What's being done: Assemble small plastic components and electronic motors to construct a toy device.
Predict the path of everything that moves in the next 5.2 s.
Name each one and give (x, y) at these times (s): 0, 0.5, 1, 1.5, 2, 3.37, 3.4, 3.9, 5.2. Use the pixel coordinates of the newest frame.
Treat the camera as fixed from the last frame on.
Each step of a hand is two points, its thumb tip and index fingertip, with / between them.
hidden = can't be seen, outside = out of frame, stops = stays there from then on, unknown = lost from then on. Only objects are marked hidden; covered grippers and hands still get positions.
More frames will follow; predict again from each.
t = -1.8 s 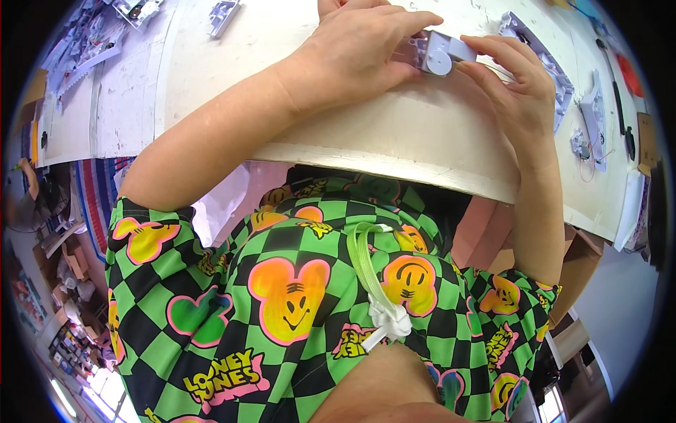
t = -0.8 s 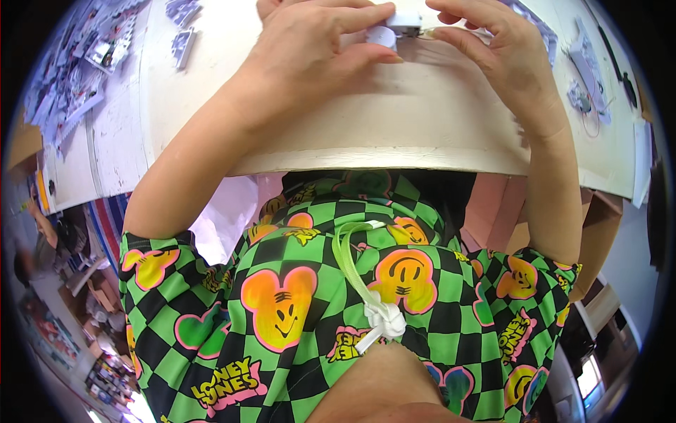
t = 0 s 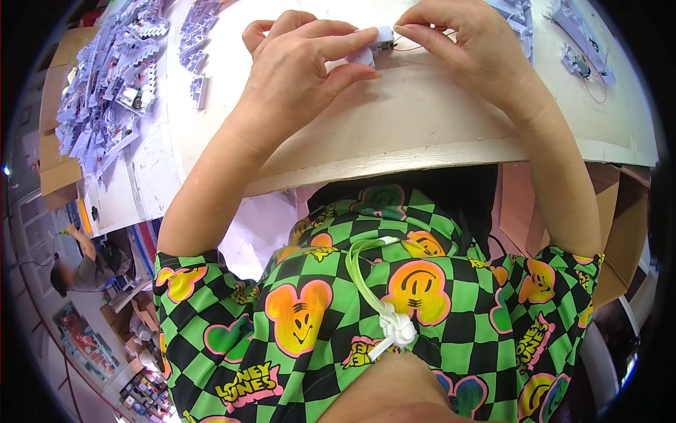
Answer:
small lavender gearbox housing with motor: (372, 45) (369, 46) (368, 34) (386, 64) (385, 61) (392, 60) (392, 60) (404, 68) (411, 88)
left hand: (366, 73)/(376, 37) (365, 94)/(377, 44) (354, 63)/(356, 22) (371, 83)/(373, 42) (379, 91)/(377, 35) (366, 84)/(369, 41) (364, 85)/(368, 40) (374, 85)/(386, 48) (379, 110)/(391, 59)
right hand: (411, 33)/(414, 28) (398, 55)/(392, 37) (400, 46)/(393, 24) (409, 86)/(398, 46) (408, 90)/(407, 44) (409, 90)/(414, 44) (410, 91)/(413, 46) (409, 98)/(414, 60) (429, 119)/(433, 73)

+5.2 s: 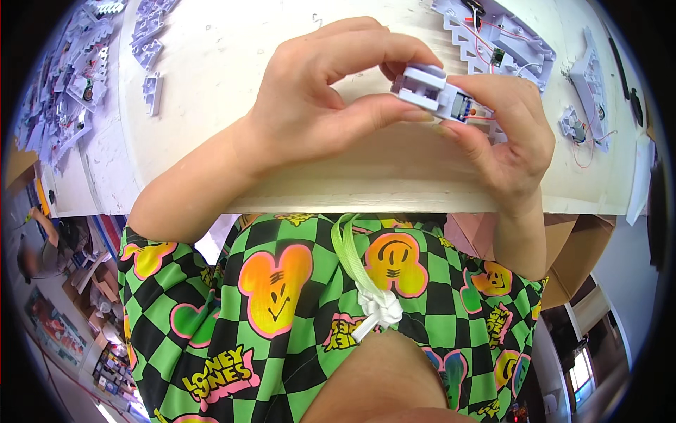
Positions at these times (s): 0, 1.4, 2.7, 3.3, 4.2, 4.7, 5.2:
small lavender gearbox housing with motor: (433, 93) (529, 55) (501, 31) hidden hidden hidden hidden
lavender toothed toy shell with wiring: (502, 42) (500, 39) (470, 25) hidden hidden hidden hidden
left hand: (393, 106)/(424, 59) (464, 40)/outside outside (58, 72)/(80, 44) unknown
right hand: (439, 125)/(460, 85) (530, 64)/(545, 69) (537, 57)/(532, 52) outside (334, 14)/(327, 7) (322, 9)/(316, 0) (552, 103)/(566, 87)

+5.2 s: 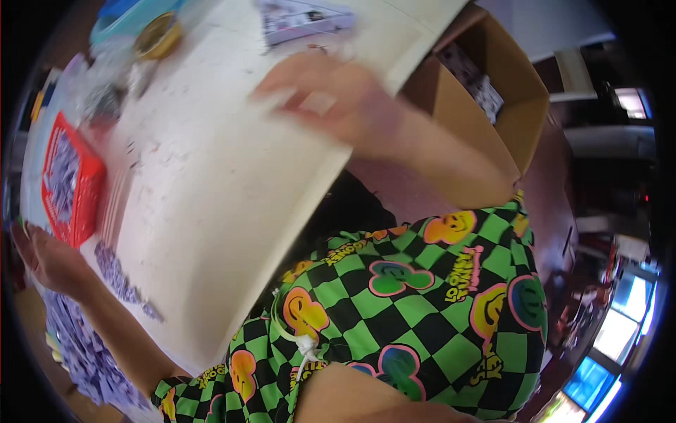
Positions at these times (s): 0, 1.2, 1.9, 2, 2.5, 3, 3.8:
lavender toothed toy shell with wiring: (486, 97) (460, 124) (445, 73) (390, 78) (198, 277) (190, 279) (152, 265)
small metal motor with blue cap: hidden hidden hidden (399, 95) (241, 234) (211, 213) (148, 204)
left hand: (31, 229)/(24, 220) (240, 292)/(269, 281) (240, 239)/(262, 227) (220, 196)/(225, 168) (108, 247)/(141, 220) (178, 282)/(188, 240) (209, 251)/(198, 220)
right hand: (281, 114)/(260, 96) (444, 141)/(457, 145) (463, 95)/(457, 94) (430, 94)/(418, 91) (226, 189)/(224, 187) (176, 192)/(186, 187) (154, 171)/(154, 163)

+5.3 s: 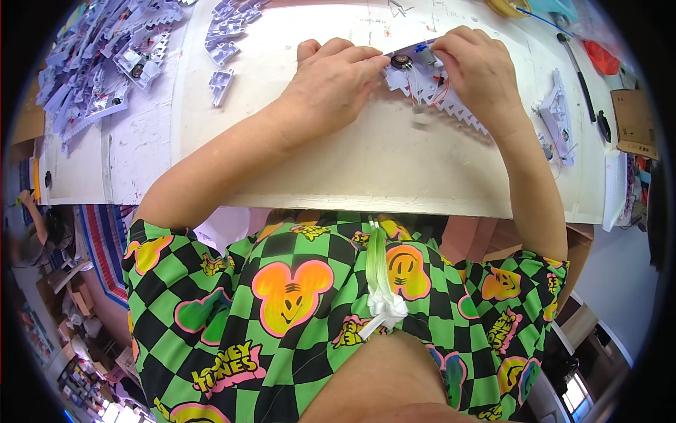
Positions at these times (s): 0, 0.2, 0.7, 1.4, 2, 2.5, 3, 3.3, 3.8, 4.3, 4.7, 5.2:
lavender toothed toy shell with wiring: (428, 82) (446, 93) (446, 93) (446, 93) (446, 93) (423, 91) (435, 92) (511, 110) (511, 110) (511, 110) (511, 110) (385, 55)
small metal motor with blue cap: (425, 54) (433, 43) (388, 28) (368, 47) (360, 62) (364, 58) (372, 70) (342, 61) (324, 57) (309, 54) (297, 51) (311, 57)
left hand: (363, 86)/(384, 60) (390, 64)/(404, 30) (388, 47)/(390, 10) (335, 43)/(350, 34) (362, 75)/(371, 57) (368, 80)/(379, 52) (374, 85)/(382, 61) (345, 77)/(347, 57) (283, 53)/(289, 31) (289, 52)/(288, 33) (293, 55)/(299, 40) (309, 70)/(310, 48)
right hand: (440, 53)/(440, 49) (450, 44)/(446, 40) (408, 52)/(402, 29) (469, 301)/(485, 292) (536, 391)/outside (430, 72)/(424, 56) (434, 80)/(429, 65) (406, 70)/(411, 57) (325, 75)/(324, 72) (330, 70)/(328, 64) (342, 64)/(336, 59) (379, 36)/(377, 23)

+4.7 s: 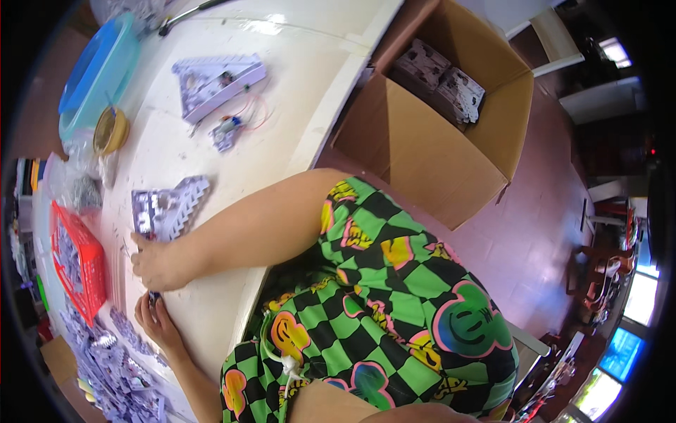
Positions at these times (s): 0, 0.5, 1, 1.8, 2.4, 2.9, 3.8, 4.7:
lavender toothed toy shell with wiring: (167, 209) (148, 278) (142, 253) stops
small metal motor with blue cap: (153, 297) (154, 300) (162, 292) (164, 292) (169, 298) (169, 301) (162, 302) (170, 298)
left hand: (155, 301)/(147, 292) (162, 305)/(149, 297) (169, 300)/(156, 291) (169, 300)/(161, 287) (159, 310)/(166, 281) (163, 309)/(167, 287) (159, 307)/(164, 286) (164, 306)/(170, 285)
right hand: (161, 283)/(160, 281) (137, 276)/(129, 274) (159, 278)/(151, 279) (168, 287)/(154, 289) (163, 276)/(153, 282) (162, 285)/(157, 285) (161, 294)/(148, 297) (167, 280)/(159, 278)

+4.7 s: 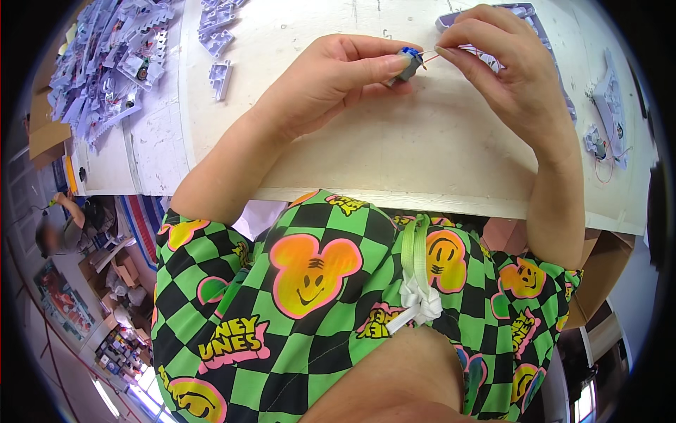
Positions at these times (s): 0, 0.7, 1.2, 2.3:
left hand: (401, 60)/(419, 55) (404, 57)/(414, 40) (404, 56)/(426, 62) (398, 51)/(423, 58)
right hand: (458, 62)/(457, 47) (443, 60)/(435, 35) (449, 58)/(441, 49) (458, 53)/(449, 41)

